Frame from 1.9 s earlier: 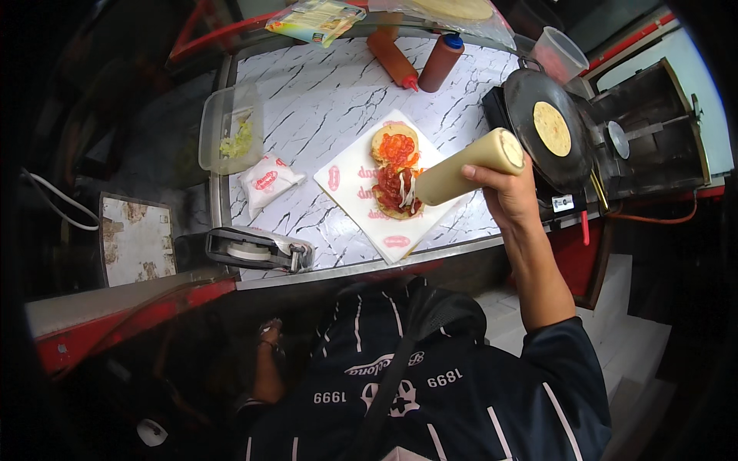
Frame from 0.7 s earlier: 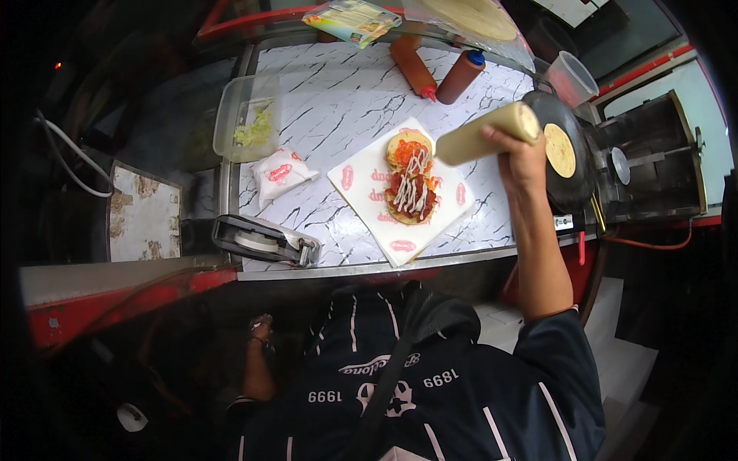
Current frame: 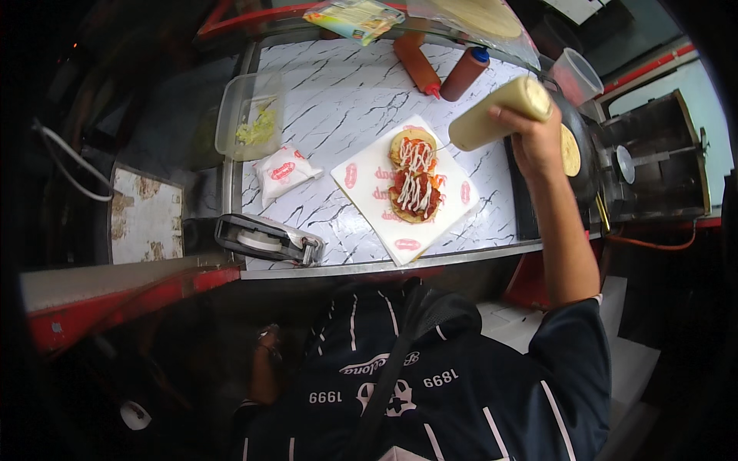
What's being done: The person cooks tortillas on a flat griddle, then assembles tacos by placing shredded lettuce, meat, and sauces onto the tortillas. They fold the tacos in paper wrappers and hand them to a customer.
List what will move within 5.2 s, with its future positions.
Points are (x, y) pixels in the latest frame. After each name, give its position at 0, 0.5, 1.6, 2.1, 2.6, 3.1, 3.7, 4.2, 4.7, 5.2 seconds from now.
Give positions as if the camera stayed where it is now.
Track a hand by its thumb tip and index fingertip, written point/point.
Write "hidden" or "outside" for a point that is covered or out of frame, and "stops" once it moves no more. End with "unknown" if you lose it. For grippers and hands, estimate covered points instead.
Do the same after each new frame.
mayonnaise squeeze bottle with yellow cap: (497, 114) (419, 99) (371, 69) stops
gold metal tongs: (602, 210) (602, 210) (604, 193) (610, 198) (618, 156) (605, 205) (601, 197) (604, 204) stops
burger with meat and sauces: (414, 179) (414, 179) (414, 179) (414, 179) (414, 179) (414, 179) (406, 177) (413, 192) (411, 176) (422, 149)
left hand: (279, 326)/(280, 323) (274, 316)/(268, 310) (303, 305)/(297, 289) (326, 310)/(318, 308) (323, 318)/(326, 322) (371, 117)/(371, 115) (397, 129)/(393, 129) (390, 230)/(405, 205) (403, 207)/(414, 177) (399, 188)/(407, 158)
right hand: (492, 110)/(505, 85) (441, 81)/(423, 78) (593, 207)/(603, 209) (608, 217)/(609, 204) (614, 182)/(619, 168) (610, 219)/(614, 217) (606, 218)/(613, 209) (415, 267)/(409, 256) (404, 268)/(403, 261) (412, 246)/(410, 239)

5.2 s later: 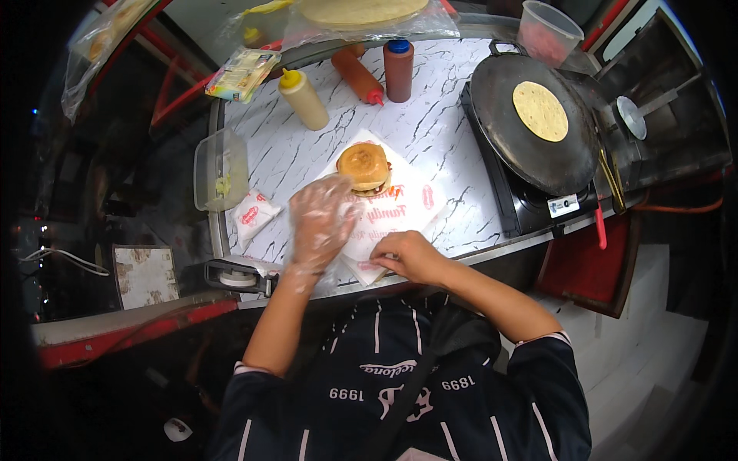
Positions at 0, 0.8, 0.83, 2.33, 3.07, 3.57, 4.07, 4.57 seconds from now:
white wrapping paper with red print: (369, 205) (377, 175) (377, 177) (376, 182) (350, 199) (358, 195) (365, 184) (367, 184)
left hand: (350, 212)/(346, 182) (391, 171)/(372, 149) (390, 169)/(372, 149) (394, 160)/(374, 126) (328, 206)/(331, 213) (353, 191)/(349, 174) (375, 206)/(373, 173) (371, 196)/(370, 178)
right hand: (378, 266)/(375, 259) (371, 143)/(367, 142) (371, 144)/(368, 143) (416, 189)/(421, 178) (376, 205)/(352, 193) (375, 213)/(361, 198) (366, 141)/(367, 127) (359, 164)/(365, 159)

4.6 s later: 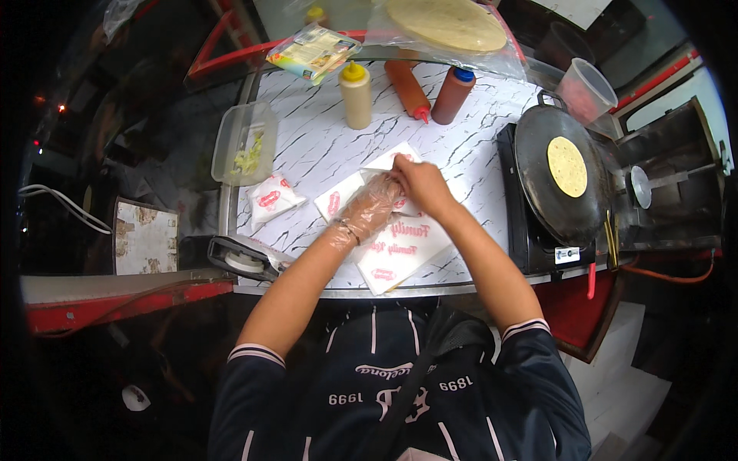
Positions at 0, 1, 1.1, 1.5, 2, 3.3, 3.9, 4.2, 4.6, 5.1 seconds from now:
white wrapping paper with red print: (389, 194) (398, 209) (395, 217) (401, 220) (387, 218) (238, 290) (286, 260) (326, 270) (372, 258) (267, 205)
left hand: (394, 208)/(396, 189) (386, 220)/(381, 186) (391, 225)/(382, 184) (401, 230)/(389, 191) (389, 219)/(384, 211) (240, 284)/(233, 271) (298, 261)/(288, 238) (318, 265)/(331, 238) (354, 257)/(368, 230) (265, 202)/(260, 189)
right hand: (390, 174)/(397, 170) (401, 232)/(404, 215) (404, 216)/(413, 207) (418, 178)/(415, 191) (398, 221)/(404, 194) (314, 265)/(325, 261) (315, 254)/(334, 251) (345, 267)/(355, 262) (381, 259)/(388, 249) (534, 285)/(538, 279)

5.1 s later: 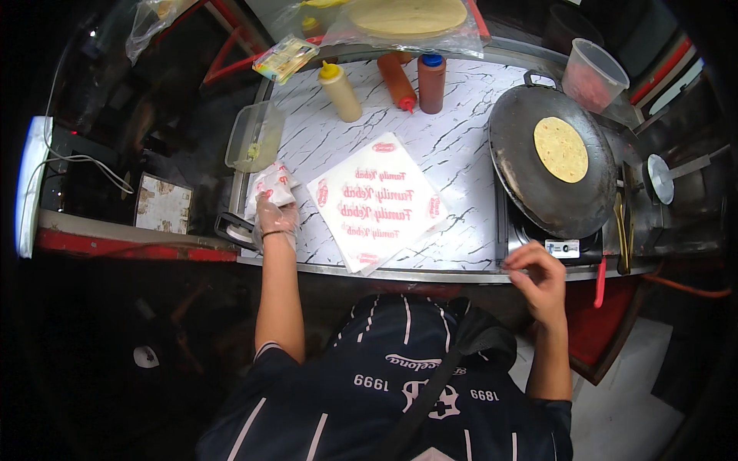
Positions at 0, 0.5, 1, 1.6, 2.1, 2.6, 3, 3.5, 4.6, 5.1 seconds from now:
gold metal tongs: (624, 234) (624, 234) (641, 237) (480, 193) (404, 227) (411, 234) (443, 233) (615, 236) (576, 139) (607, 138)
small round tortilla: (560, 150) (560, 150) (560, 150) (416, 167) (376, 201) stops
white wrapping paper with red print: (272, 187) (259, 176) stops
handful of shredded lettuce: hidden hidden hidden hidden hidden hidden (282, 125) (380, 190) (384, 195) (384, 195)
portion of red meat slices: hidden hidden hidden hidden hidden hidden hidden hidden (559, 116) (591, 117)
left hand: (270, 184)/(269, 174) (247, 176)/(252, 171) (328, 216)/(323, 203) (351, 176)/(372, 176) (261, 138)/(264, 122) (268, 142)/(272, 132) (285, 136)/(288, 131) (366, 202)/(371, 187) (318, 188)/(316, 170) (314, 200)/(310, 185)
right hand: (507, 276)/(513, 270) (625, 257)/(640, 252) (637, 269)/(648, 250) (505, 228)/(506, 212) (429, 259)/(431, 238) (433, 276)/(440, 252) (465, 275)/(474, 250) (615, 279)/(628, 260) (591, 152)/(586, 160) (618, 156)/(615, 156)

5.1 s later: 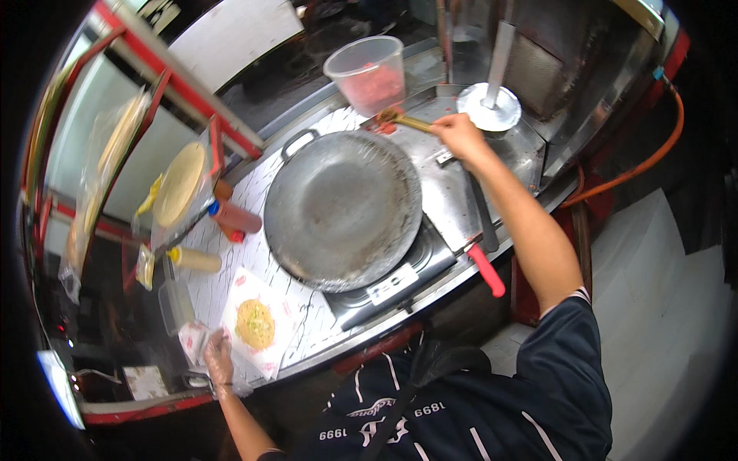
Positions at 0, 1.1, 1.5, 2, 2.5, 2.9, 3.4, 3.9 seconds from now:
gold metal tongs: (412, 122) (259, 333) (249, 338) (275, 305) (432, 147) (400, 130) (333, 205) (257, 329)
portion of red meat slices: (385, 119) (256, 327) stops
small portion of red meat slices: hidden hidden hidden hidden (382, 128) (376, 125) (281, 217) (245, 336)
left hand: (227, 340)/(220, 331) (271, 332)/(261, 312) (251, 335)/(246, 324) (249, 324)/(249, 320) (226, 335)/(212, 319) (232, 333)/(216, 318) (248, 350)/(228, 329) (275, 341)/(261, 308)
right hand: (430, 130)/(432, 130) (287, 331)/(289, 317) (286, 339)/(279, 331) (333, 315)/(323, 293) (445, 150)/(449, 156) (412, 134)/(415, 136) (384, 199)/(380, 195) (287, 326)/(289, 314)

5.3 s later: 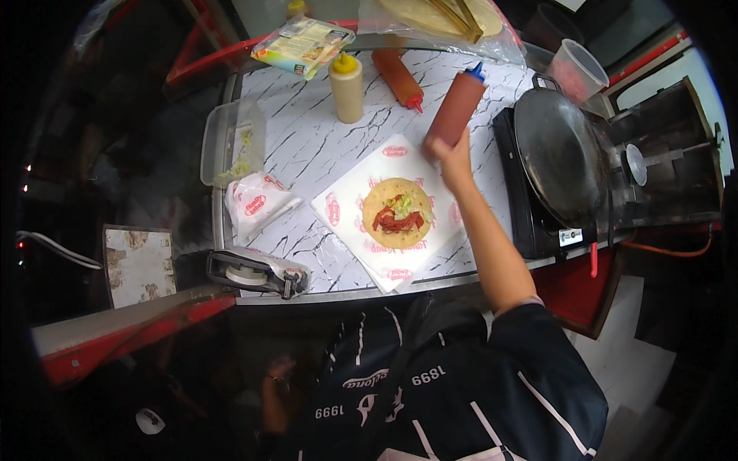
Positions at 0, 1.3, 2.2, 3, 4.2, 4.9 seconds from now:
dark red sauce bottle with blue cap: (454, 112) (435, 85) (452, 85) stops
orange sauce bottle with red cap: (398, 80) (398, 80) (468, 124) (485, 194) (506, 195) (492, 206)
left hand: (291, 367)/(292, 363) (277, 339)/(276, 339) (298, 356)/(296, 358) (298, 352)/(290, 347) (290, 342)/(285, 335) (292, 332)/(288, 329)
right hand: (424, 141)/(444, 118) (457, 84)/(439, 81) (452, 146)/(453, 114) (464, 206)/(478, 183) (479, 202)/(494, 182) (463, 211)/(481, 191)

